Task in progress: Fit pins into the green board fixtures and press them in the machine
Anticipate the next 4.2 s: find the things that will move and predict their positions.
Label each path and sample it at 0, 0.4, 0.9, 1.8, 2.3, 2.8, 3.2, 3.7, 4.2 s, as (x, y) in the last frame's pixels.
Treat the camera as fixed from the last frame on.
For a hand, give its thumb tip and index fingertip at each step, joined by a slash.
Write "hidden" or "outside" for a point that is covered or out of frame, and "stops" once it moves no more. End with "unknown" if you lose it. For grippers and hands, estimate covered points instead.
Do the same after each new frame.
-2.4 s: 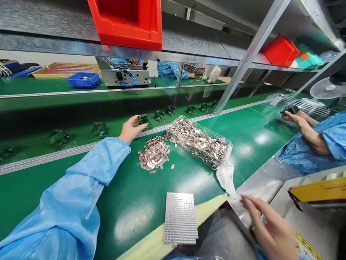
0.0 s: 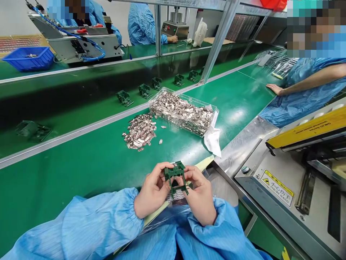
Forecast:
green plastic fixture: (176, 178) (175, 180) (186, 192) (185, 169) (183, 171) (186, 176) (232, 205) outside outside
left hand: (174, 178)/(173, 167) (175, 180)/(174, 169) (184, 188)/(183, 177) (185, 170)/(180, 159) (182, 173)/(181, 161) (183, 176)/(182, 165) (211, 195)/(214, 181) outside outside
right hand: (179, 177)/(180, 181) (178, 179)/(181, 180) (187, 187)/(191, 189) (188, 195)/(188, 202) (189, 174)/(187, 175) (184, 172)/(192, 174) (219, 214)/(232, 180) unknown

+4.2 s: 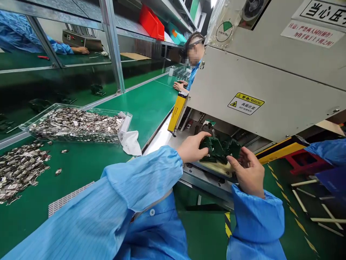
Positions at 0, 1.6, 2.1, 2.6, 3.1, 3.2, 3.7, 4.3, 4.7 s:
green plastic fixture: (211, 147) (59, 140) outside outside stops
green plastic fixture: hidden hidden hidden hidden hidden hidden hidden outside (80, 207)
small metal clip: hidden hidden hidden (74, 152) (84, 153) (82, 157) (40, 212) (36, 215) hidden
left hand: (207, 150)/(212, 138) (43, 144)/(44, 140) outside unknown

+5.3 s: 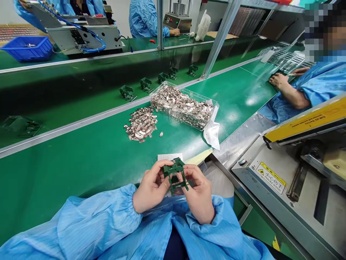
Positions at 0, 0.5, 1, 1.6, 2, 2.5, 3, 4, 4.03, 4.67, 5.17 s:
green plastic fixture: hidden hidden hidden hidden hidden hidden hidden outside outside (242, 185) (235, 182)
green plastic fixture: (176, 175) (174, 177) (172, 155) (180, 156) (181, 156) (187, 162) (187, 165) outside outside outside hidden
left hand: (173, 178)/(173, 166) (172, 178)/(173, 168) (180, 163)/(174, 152) (185, 160)/(181, 149) (185, 159)/(180, 149) (185, 165)/(185, 154) (185, 168)/(186, 157) outside outside (247, 198)/(255, 180) (233, 192)/(247, 174)
right hand: (180, 174)/(178, 178) (176, 178)/(181, 182) (196, 174)/(191, 178) (183, 184)/(179, 191) (193, 181)/(191, 182) (190, 165)/(189, 165) (190, 166)/(195, 166) outside outside outside unknown

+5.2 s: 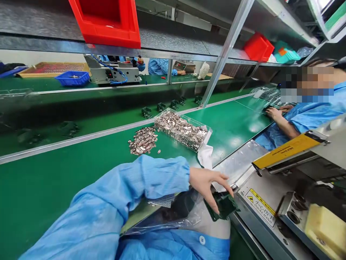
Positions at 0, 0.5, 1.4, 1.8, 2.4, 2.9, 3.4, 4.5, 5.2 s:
green plastic fixture: (222, 204) (116, 115) (129, 114) stops
green plastic fixture: (69, 129) (69, 129) (86, 149) (95, 160) (121, 167) (163, 186) (164, 187) (170, 198) (177, 175)
small metal clip: hidden hidden (171, 144) (169, 151) (163, 180) hidden hidden hidden hidden
left hand: (216, 212)/(231, 196) (119, 117)/(110, 111) unknown

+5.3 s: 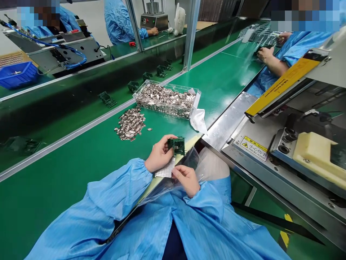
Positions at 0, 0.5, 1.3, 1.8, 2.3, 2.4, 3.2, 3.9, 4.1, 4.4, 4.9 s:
green plastic fixture: hidden hidden hidden hidden outside outside (233, 155) (234, 154) (223, 152) (91, 106) (94, 105)
green plastic fixture: (176, 146) (174, 143) (174, 147) (176, 154) outside outside outside hidden hidden hidden hidden
left hand: (176, 149)/(176, 139) (178, 146)/(175, 137) (172, 150)/(172, 140) (172, 154)/(173, 144) (277, 168)/(284, 143) outside (235, 160)/(234, 144) (238, 159)/(241, 146) (221, 159)/(229, 139) (99, 107)/(88, 102) (88, 107)/(69, 102)
right hand: (172, 169)/(171, 175) (173, 173)/(173, 181) (176, 149)/(175, 150) (176, 153)/(183, 146) outside outside outside unknown

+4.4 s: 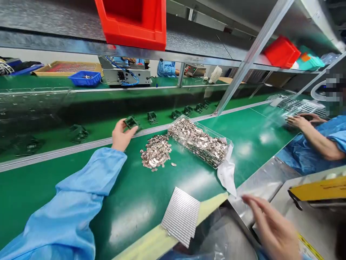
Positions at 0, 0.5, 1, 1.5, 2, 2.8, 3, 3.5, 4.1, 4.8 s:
green plastic fixture: (79, 133) (79, 133) (81, 130) (108, 173) (120, 187) (203, 227) (203, 228) (199, 227) (197, 231) (197, 205)
left hand: (138, 129)/(131, 120) (126, 121)/(114, 113) (87, 130)/(79, 125) (118, 174)/(111, 163) (124, 200)/(127, 168) (203, 238)/(199, 212) (201, 237)/(199, 214) (196, 228)/(194, 212) (192, 233)/(195, 217) (192, 205)/(189, 190)
right hand: (230, 192)/(224, 185) (158, 142)/(161, 136) (183, 147)/(180, 145) (181, 150)/(178, 149) (185, 156)/(184, 157) (206, 232)/(205, 236) (204, 229)/(202, 234) (202, 229)/(202, 228) (200, 234)/(204, 239) (196, 234)/(188, 244)

